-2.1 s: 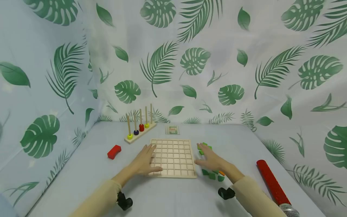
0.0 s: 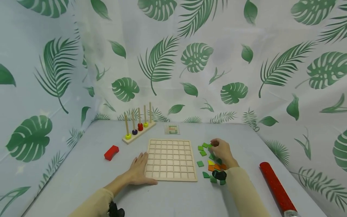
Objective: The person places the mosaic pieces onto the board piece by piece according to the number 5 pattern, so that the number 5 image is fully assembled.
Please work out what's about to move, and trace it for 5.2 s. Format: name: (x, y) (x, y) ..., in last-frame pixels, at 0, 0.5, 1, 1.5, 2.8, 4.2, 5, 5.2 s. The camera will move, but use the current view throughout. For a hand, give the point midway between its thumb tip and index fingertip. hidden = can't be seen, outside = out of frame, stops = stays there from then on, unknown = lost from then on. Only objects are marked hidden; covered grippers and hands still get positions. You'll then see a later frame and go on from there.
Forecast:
light green square tile: (209, 146) (199, 144) (183, 145) stops
light green square tile: (205, 145) (205, 145) (205, 145) (205, 145) hidden (208, 145) (191, 142) (184, 143)
right hand: (216, 144) (205, 141) (188, 143) (186, 144) (209, 141) (216, 143) (199, 140) (192, 141)

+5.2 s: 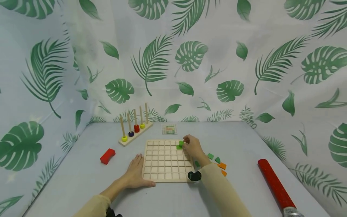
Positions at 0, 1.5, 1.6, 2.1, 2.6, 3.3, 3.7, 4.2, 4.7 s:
light green square tile: (181, 143) (173, 147) stops
light green square tile: (198, 147) (198, 147) (198, 147) (198, 147) (198, 147) (198, 147) (199, 146) (193, 145) (182, 143)
right hand: (189, 141) (181, 142) (184, 141) (199, 143) (208, 145) (204, 145) (206, 144) (200, 142) (190, 140)

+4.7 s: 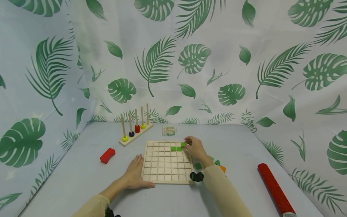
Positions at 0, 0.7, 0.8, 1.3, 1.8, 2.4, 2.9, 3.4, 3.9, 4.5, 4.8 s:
light green square tile: (183, 145) (170, 147) stops
right hand: (190, 142) (176, 144) (175, 145) (173, 145) (176, 144) (194, 145) (206, 150) (207, 160) (207, 173) stops

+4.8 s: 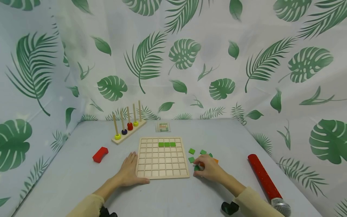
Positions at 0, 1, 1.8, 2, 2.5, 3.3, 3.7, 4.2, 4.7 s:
dark green quarter-circle tile: (197, 168) (196, 168) (195, 162) (191, 157) (172, 146) (154, 145) stops
right hand: (199, 168) (200, 167) (200, 161) (197, 155) (178, 144) (160, 143) stops

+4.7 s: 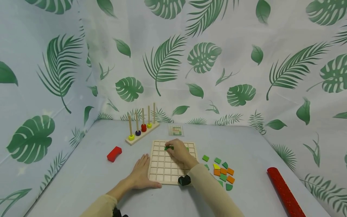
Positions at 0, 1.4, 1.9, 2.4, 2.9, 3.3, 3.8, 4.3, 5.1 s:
orange square tile: (230, 171) (230, 171) (230, 171) (230, 171) (230, 171) (227, 162) (208, 154) (185, 154) (169, 154)
right hand: (172, 147) (209, 151) (229, 160) (240, 169) (235, 169) (232, 160) (213, 153) (191, 151) (174, 152)

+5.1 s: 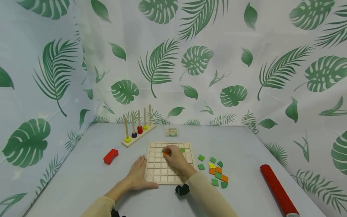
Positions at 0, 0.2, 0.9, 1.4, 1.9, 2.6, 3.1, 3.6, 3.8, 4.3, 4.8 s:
orange square tile: (224, 178) (224, 178) (224, 178) (224, 178) (224, 178) (224, 178) (224, 178) (226, 178) (225, 177) (222, 171) (204, 162)
right hand: (170, 153) (170, 152) (168, 152) (178, 153) (196, 157) (223, 166) (230, 171) (230, 176) (230, 175) (227, 168) (210, 161)

